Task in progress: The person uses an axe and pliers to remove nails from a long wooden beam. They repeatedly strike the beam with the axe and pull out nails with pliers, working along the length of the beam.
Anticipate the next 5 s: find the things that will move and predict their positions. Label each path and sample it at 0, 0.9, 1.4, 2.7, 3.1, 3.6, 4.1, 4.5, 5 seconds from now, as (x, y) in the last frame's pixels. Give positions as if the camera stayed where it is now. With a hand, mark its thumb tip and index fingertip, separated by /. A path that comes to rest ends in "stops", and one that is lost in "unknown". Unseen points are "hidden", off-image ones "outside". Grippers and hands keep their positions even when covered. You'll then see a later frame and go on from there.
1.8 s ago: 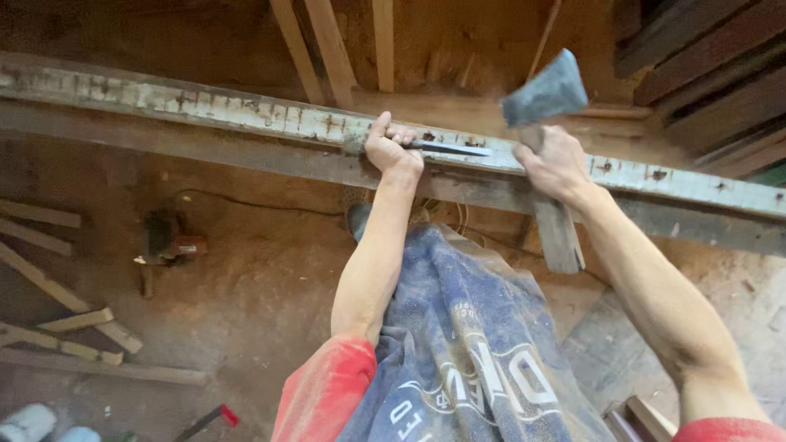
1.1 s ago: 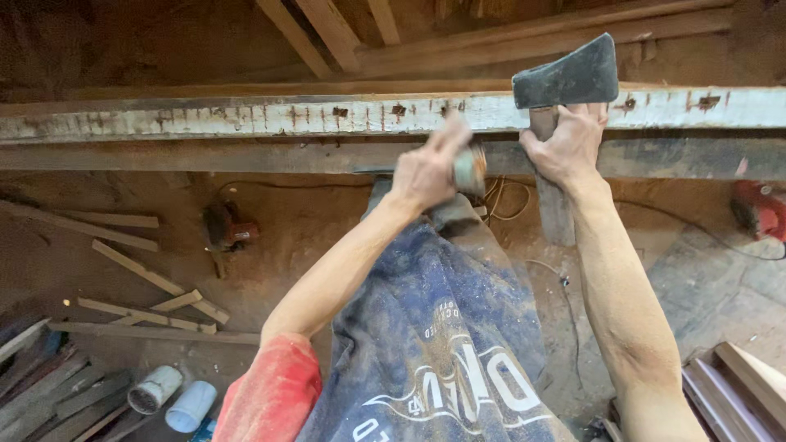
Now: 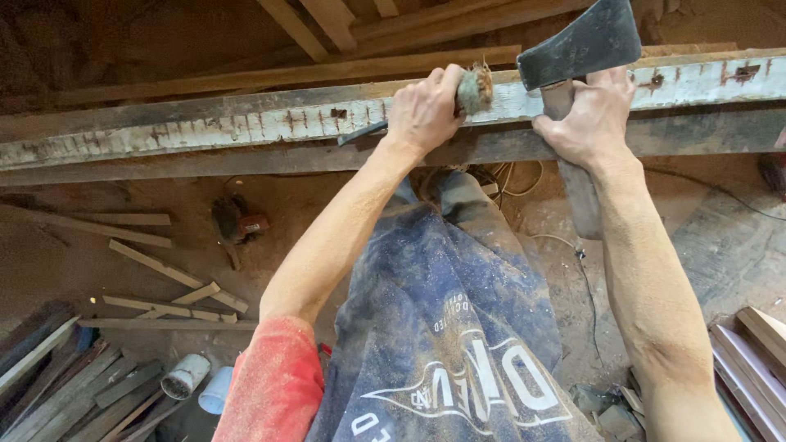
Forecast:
axe with wooden handle: (565, 104) (529, 76) (571, 112) hidden (710, 124) stops
chisel with frayed wrapped handle: (427, 107) (390, 64) (436, 110) (497, 198) (533, 205) (590, 227) (494, 117) (505, 77) (555, 61)
green and yellow pliers: hidden hidden hidden (483, 205) (506, 215) (569, 260) (647, 132) (585, 152) (591, 146)
long white-painted wooden beam: (442, 107) (430, 70) (556, 92) stops
left hand: (460, 105)/(453, 77) (432, 74)/(403, 47) (464, 109)/(455, 86) (500, 209)/(503, 193) (542, 220)/(541, 198) (604, 241)/(607, 228) (516, 127)/(508, 98) (523, 98)/(512, 68) (564, 74)/(560, 56)
right hand: (540, 117)/(558, 81) (556, 99)/(567, 63) (600, 146)/(653, 114) (488, 206)/(478, 213) (502, 223)/(496, 220) (546, 261)/(590, 243) (638, 151)/(680, 130) (586, 177)/(595, 165) (592, 169)/(604, 160)

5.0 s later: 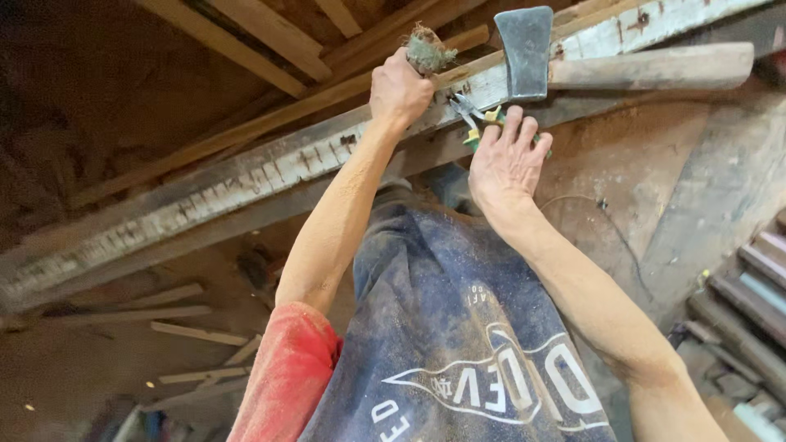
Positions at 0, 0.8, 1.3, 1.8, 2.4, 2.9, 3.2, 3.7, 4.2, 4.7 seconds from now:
chisel with frayed wrapped handle: (415, 64) (434, 48) (410, 28) (421, 63) (434, 57) (378, 70) (376, 69) (374, 68) (378, 72) (382, 70)
green and yellow pliers: (481, 124) (474, 119) (466, 109) (445, 119) (456, 116) (480, 115) (473, 116) (470, 115) (464, 117) (474, 124)
left hand: (426, 72)/(419, 57) (455, 74)/(430, 40) (439, 57)/(416, 28) (446, 87)/(439, 64) (457, 71)/(433, 48) (406, 66)/(395, 42) (404, 66)/(391, 46) (397, 67)/(389, 44) (398, 71)/(387, 48) (397, 66)/(387, 51)
right hand: (490, 145)/(500, 132) (461, 141)/(463, 133) (463, 134)/(481, 113) (453, 132)/(445, 132) (440, 153)/(463, 123) (457, 153)/(489, 131) (459, 160)/(481, 135) (447, 154)/(482, 136) (447, 148)/(473, 137) (469, 152)/(482, 150)

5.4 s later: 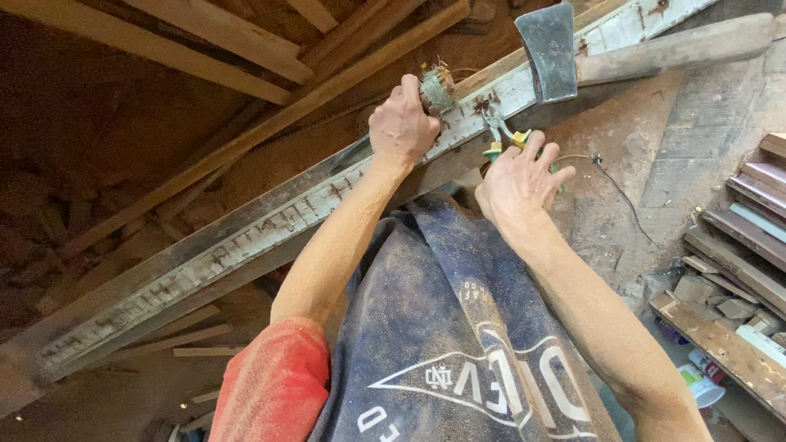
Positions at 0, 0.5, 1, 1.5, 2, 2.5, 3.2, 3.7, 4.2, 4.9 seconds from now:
axe with wooden handle: (626, 60) (626, 60) (626, 60) (626, 60) (626, 60) (626, 60) (626, 60) (626, 60) (626, 60) (523, 87)
chisel with frayed wrapped handle: (408, 112) (408, 115) (410, 114) (409, 112) (406, 110) (408, 98) (401, 91) (397, 93) (369, 113) (477, 123)
green and yellow pliers: (506, 142) (499, 147) (504, 145) (494, 144) (496, 143) (502, 136) (517, 129) (541, 141) (589, 35) (547, 59)
left hand: (417, 112)/(411, 94) (423, 116)/(411, 93) (423, 113)/(412, 94) (422, 116)/(411, 92) (416, 110)/(410, 92) (419, 103)/(409, 87) (412, 86)/(404, 73) (409, 86)/(399, 72) (384, 105)/(370, 84) (537, 142)/(492, 96)
right hand: (497, 185)/(521, 164) (483, 185)/(507, 173) (496, 179)/(514, 169) (473, 176)/(495, 169) (489, 176)/(507, 169) (501, 170)/(511, 175) (524, 164)/(522, 161) (543, 182)/(541, 171) (573, 70)/(587, 54) (514, 68)/(515, 65)

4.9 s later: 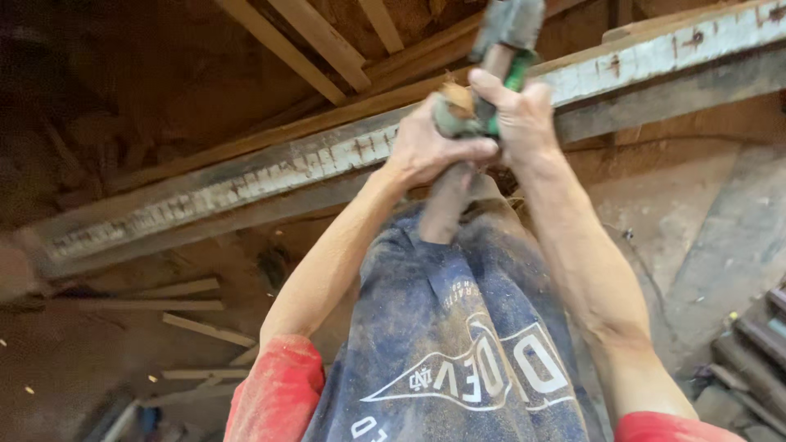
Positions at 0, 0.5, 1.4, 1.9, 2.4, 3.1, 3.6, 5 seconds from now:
axe with wooden handle: (485, 98) (405, 107) (394, 90) (395, 83) (375, 84) (381, 70) (396, 73) (390, 79)
chisel with frayed wrapped handle: (442, 123) (371, 146) (370, 135) (364, 129) (347, 128) (354, 116) (366, 116) (366, 119)
green and yellow pliers: (510, 80) (530, 139) (511, 117) (510, 123) (509, 89) (482, 117) (495, 122) (492, 126)
left hand: (488, 148)/(462, 105) (392, 156)/(391, 106) (379, 146)/(390, 103) (378, 133)/(392, 96) (359, 135)/(370, 99) (382, 129)/(378, 89) (392, 136)/(393, 86) (389, 139)/(387, 90)
right hand: (479, 80)/(484, 81) (513, 168)/(508, 151) (502, 159)/(524, 144) (501, 152)/(516, 151) (502, 135)/(501, 125) (471, 159)/(497, 146) (488, 155)/(505, 149) (486, 159)/(500, 155)

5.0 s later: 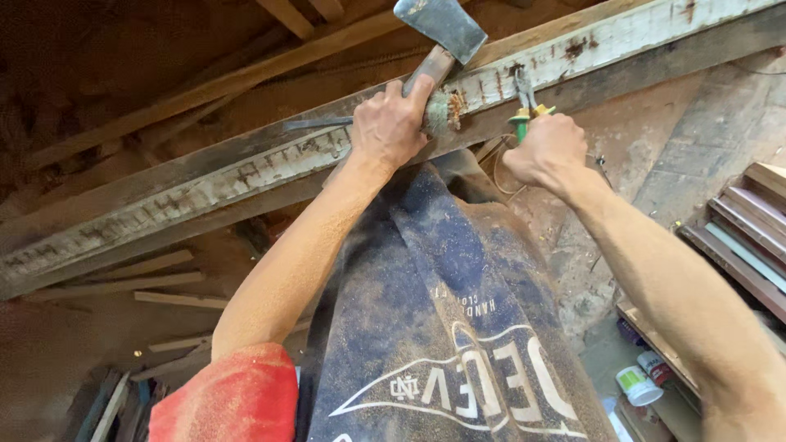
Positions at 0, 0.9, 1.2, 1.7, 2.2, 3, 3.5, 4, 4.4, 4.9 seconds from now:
axe with wooden handle: (427, 74) (420, 101) (392, 87) (338, 79) (346, 84) (342, 86) (373, 73) (380, 66) (364, 76) (340, 87)
chisel with frayed wrapped handle: (395, 117) (382, 142) (353, 129) (312, 128) (320, 134) (313, 132) (344, 120) (351, 114) (335, 127) (309, 137)
green and yellow pliers: (531, 113) (539, 143) (569, 112) (471, 132) (491, 127) (460, 116) (486, 110) (494, 108) (490, 113) (478, 131)
left hand: (421, 136)/(421, 84) (411, 157)/(410, 103) (392, 145)/(373, 92) (351, 134)/(323, 94) (360, 130)/(333, 91) (358, 151)/(332, 109) (380, 141)/(365, 89) (386, 137)/(375, 84) (371, 145)/(358, 93) (352, 157)/(331, 106)
right hand: (525, 151)/(538, 144) (521, 180)/(521, 177) (539, 162)/(524, 116) (472, 172)/(479, 150) (464, 157)/(459, 144) (451, 159)/(473, 144) (476, 152)/(498, 139) (487, 148)/(506, 138) (493, 155)/(496, 154) (476, 179)/(485, 153)

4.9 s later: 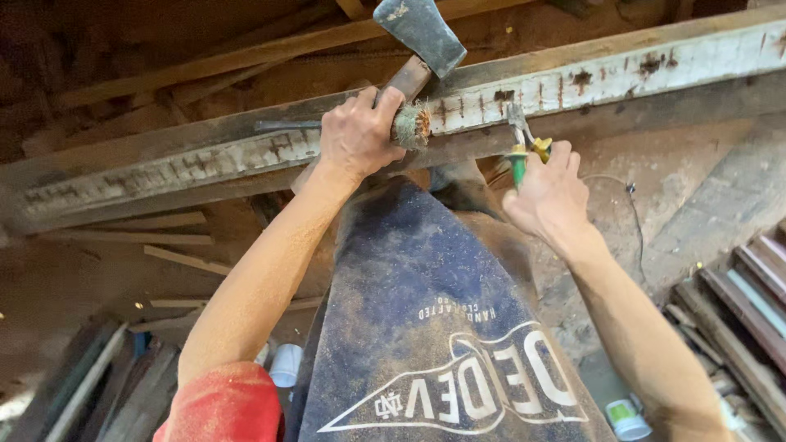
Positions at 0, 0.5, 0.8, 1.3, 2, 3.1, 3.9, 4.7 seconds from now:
axe with wooden handle: (404, 82) (415, 76) (421, 78) (403, 65) (381, 56) (463, 58) (449, 42) (387, 35)
chisel with frayed wrapped handle: (365, 125) (378, 117) (385, 120) (365, 108) (338, 102) (421, 99) (405, 81) (343, 80)
green and yellow pliers: (528, 147) (520, 129) (523, 135) (516, 130) (505, 124) (564, 103) (551, 96) (510, 96)
left hand: (401, 152)/(393, 100) (407, 143)/(403, 87) (412, 143)/(411, 89) (398, 136)/(393, 78) (377, 129)/(368, 70) (445, 88)/(450, 77) (428, 93)/(435, 66) (378, 88)/(373, 52)
right hand: (516, 194)/(530, 170) (491, 176)/(525, 164) (510, 174)/(530, 174) (516, 172)/(519, 165) (500, 173)/(513, 142) (550, 135)/(571, 130) (540, 139)/(558, 136) (510, 136)/(513, 140)

